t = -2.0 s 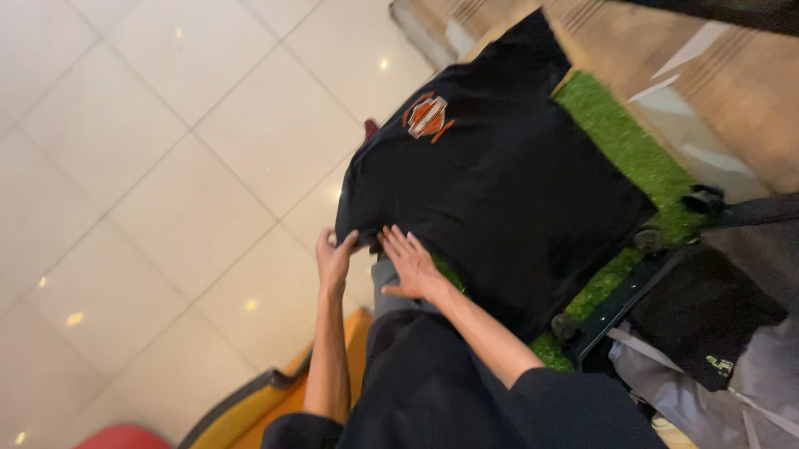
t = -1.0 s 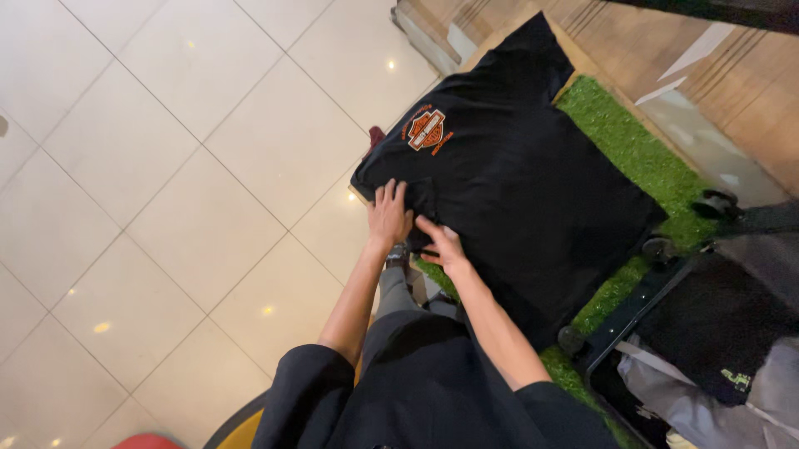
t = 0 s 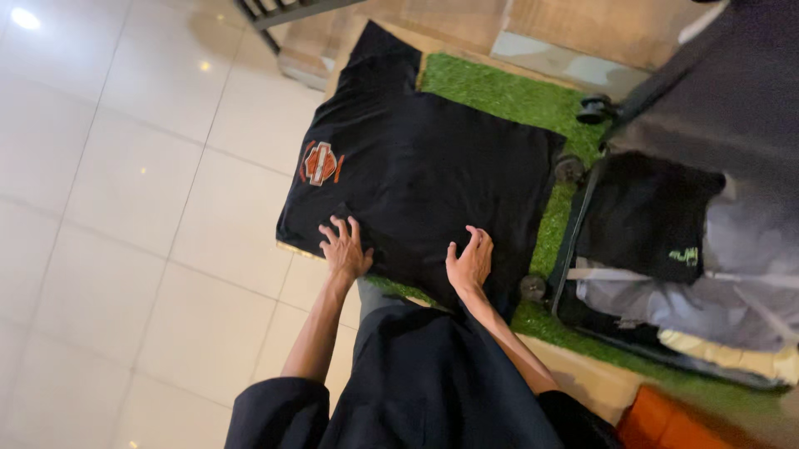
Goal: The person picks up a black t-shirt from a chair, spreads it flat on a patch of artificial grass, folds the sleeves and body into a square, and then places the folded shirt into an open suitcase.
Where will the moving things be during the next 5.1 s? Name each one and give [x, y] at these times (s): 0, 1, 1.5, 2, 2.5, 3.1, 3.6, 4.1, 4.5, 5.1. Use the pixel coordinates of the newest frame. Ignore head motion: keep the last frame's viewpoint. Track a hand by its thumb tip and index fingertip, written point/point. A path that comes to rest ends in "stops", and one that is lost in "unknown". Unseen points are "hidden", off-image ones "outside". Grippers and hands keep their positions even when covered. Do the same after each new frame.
black t-shirt with orange logo: [418, 187] [429, 180] [429, 178] [426, 179] [418, 190] [423, 198] [426, 199] [423, 210] [417, 215] [410, 212]
left hand: [372, 254]/[350, 217] [340, 221]/[343, 210] [352, 219]/[358, 189] [340, 204]/[341, 167] [340, 104]/[335, 76] [363, 75]/[352, 60] [353, 70]/[350, 70] [345, 111]/[347, 107] [350, 115]/[355, 115] [342, 132]/[345, 128]
right hand: [454, 244]/[471, 227] [364, 242]/[372, 242] [394, 242]/[412, 238] [425, 257]/[459, 250] [411, 159]/[432, 144] [395, 98]/[417, 89] [394, 113]/[413, 100] [391, 134]/[394, 130] [389, 149]/[394, 141] [406, 166]/[400, 160]

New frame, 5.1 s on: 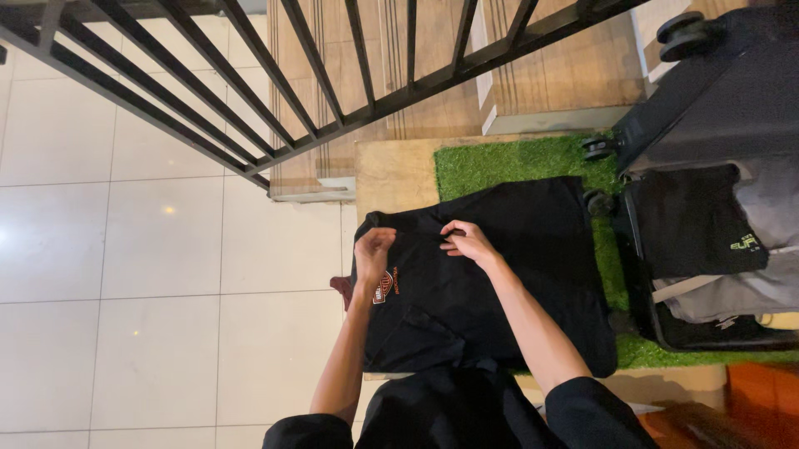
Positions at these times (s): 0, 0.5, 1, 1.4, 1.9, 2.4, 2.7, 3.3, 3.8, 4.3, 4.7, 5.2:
black t-shirt with orange logo: [481, 281] [477, 272] [476, 273] [483, 270] [478, 267] [469, 264] [465, 260] [464, 255] [469, 263] [476, 270] stops
left hand: [391, 234]/[392, 229] [401, 266]/[404, 252] [399, 244]/[382, 242] [402, 236]/[398, 244] [389, 249]/[378, 251] [351, 224]/[348, 216] [355, 222]/[360, 214] [364, 238]/[349, 213] [380, 345]/[373, 318] [375, 353]/[368, 333] [362, 337]/[343, 337] [360, 329]/[349, 329]
right hand: [452, 238]/[444, 234] [444, 240]/[448, 234] [446, 245]/[456, 233] [449, 241]/[456, 228] [461, 243]/[473, 226] [468, 235]/[477, 219] [494, 197]/[501, 175] [510, 200]/[525, 183] [526, 323]/[556, 308] [529, 328]/[558, 309] [566, 358]/[591, 338] [594, 345]/[604, 345]

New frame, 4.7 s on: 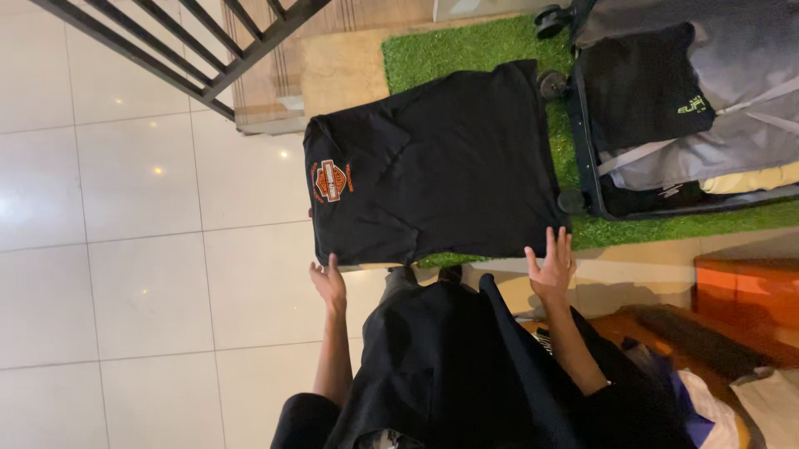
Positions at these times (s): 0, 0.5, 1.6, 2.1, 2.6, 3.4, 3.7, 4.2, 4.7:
black t-shirt with orange logo: [437, 168] [439, 171] [436, 177] [438, 179] [435, 182] [432, 186] [431, 189] [436, 172] [430, 169]
left hand: [334, 253]/[317, 258] [332, 246]/[322, 249] [343, 260]/[336, 266] [340, 265]/[333, 273] [331, 269]/[326, 267] [337, 287]/[343, 267] [335, 284]/[338, 269] [338, 266]/[338, 258] [335, 261]/[338, 252]
right hand: [528, 249]/[551, 228] [557, 237]/[567, 237] [556, 245]/[562, 243] [558, 249]/[564, 248] [564, 254]/[569, 251] [567, 259]/[568, 247] [571, 261]/[573, 250] [579, 238]/[583, 235] [579, 226]/[586, 224]

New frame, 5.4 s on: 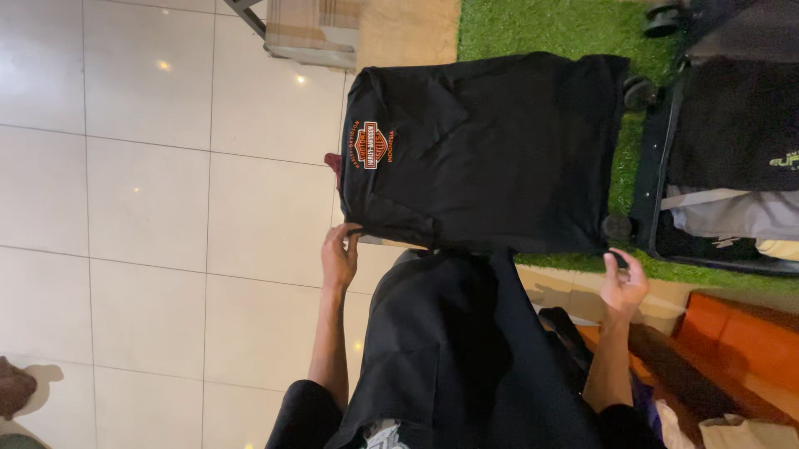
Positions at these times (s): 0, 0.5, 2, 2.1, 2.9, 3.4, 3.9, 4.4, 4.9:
black t-shirt with orange logo: [481, 153] [485, 137] [477, 125] [481, 126] [477, 130] [474, 147] [470, 158] stops
left hand: [356, 232]/[359, 227] [355, 199]/[354, 194] [360, 163]/[344, 142] [371, 185]/[362, 156] [367, 196]/[372, 178] [360, 216]/[367, 198] [389, 212]/[372, 183] [364, 205]/[351, 179] [315, 176]/[293, 156]
right hand: [608, 257]/[614, 250] [632, 214]/[635, 213] [580, 186]/[615, 165] [562, 203]/[590, 174] [579, 204]/[581, 189] [576, 231]/[577, 219] [541, 216]/[560, 201] [524, 208]/[561, 188] [578, 158]/[598, 139]

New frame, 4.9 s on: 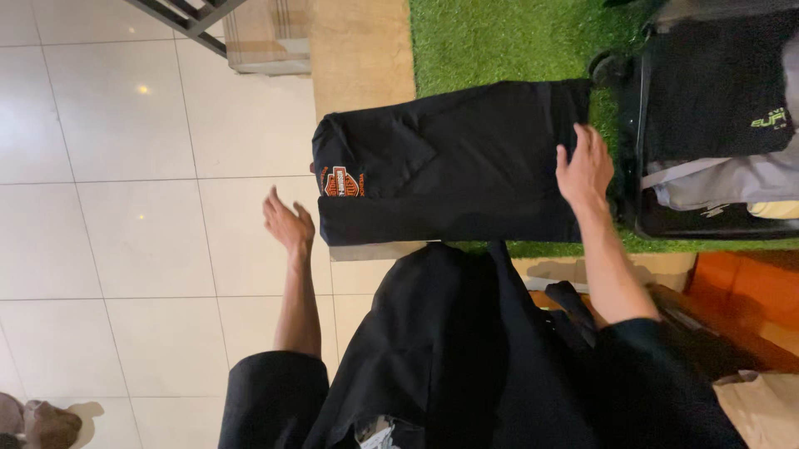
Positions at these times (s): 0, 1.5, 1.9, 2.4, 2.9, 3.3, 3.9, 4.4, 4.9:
black t-shirt with orange logo: [452, 166] [458, 200] [459, 199] [459, 205] [460, 205] [461, 201] [455, 193] stops
left hand: [297, 204]/[271, 188] [330, 195]/[332, 184] [331, 198]/[332, 181] [340, 210]/[331, 183] [344, 204]/[342, 198] [343, 191]/[336, 189] [314, 165]/[312, 172] [298, 175]/[303, 178] [300, 173]/[301, 176]
right hand: [559, 147]/[577, 124] [592, 185]/[604, 176] [593, 189]/[601, 183] [580, 206]/[591, 184] [585, 197]/[585, 192] [544, 207]/[553, 189] [494, 196]/[524, 162] stops

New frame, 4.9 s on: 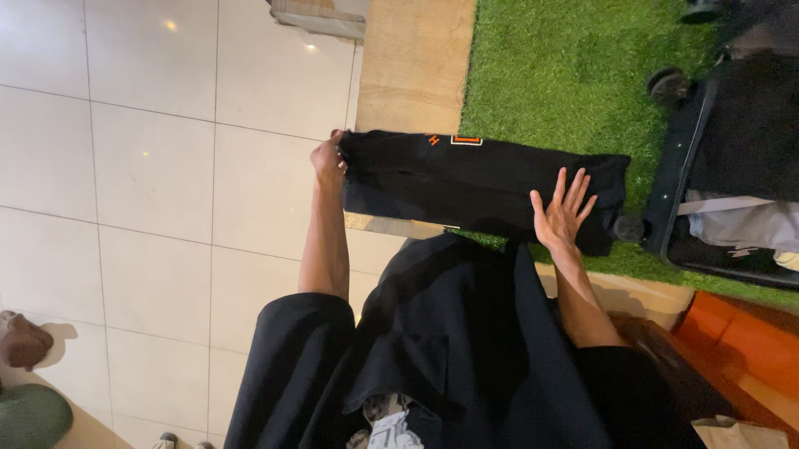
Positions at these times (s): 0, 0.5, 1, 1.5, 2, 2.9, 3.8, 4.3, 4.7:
black t-shirt with orange logo: [482, 187] [483, 185] [481, 184] [481, 185] [479, 186] [477, 188] [468, 162] [477, 159] [481, 159]
left hand: [338, 132]/[338, 135] [388, 168]/[380, 145] [403, 172]/[406, 161] [410, 172]/[411, 163] [409, 175]/[412, 162] [451, 194]/[452, 158] [344, 161]/[336, 130] [415, 163]/[415, 128] [387, 143]/[386, 117]
right hand: [533, 193]/[566, 168] [533, 191]/[566, 167] [533, 191]/[567, 167] [477, 183]/[480, 173] [481, 181]/[484, 178] [467, 194]/[478, 161] [503, 180]/[535, 155] [549, 192]/[585, 176] [562, 226]/[586, 214]

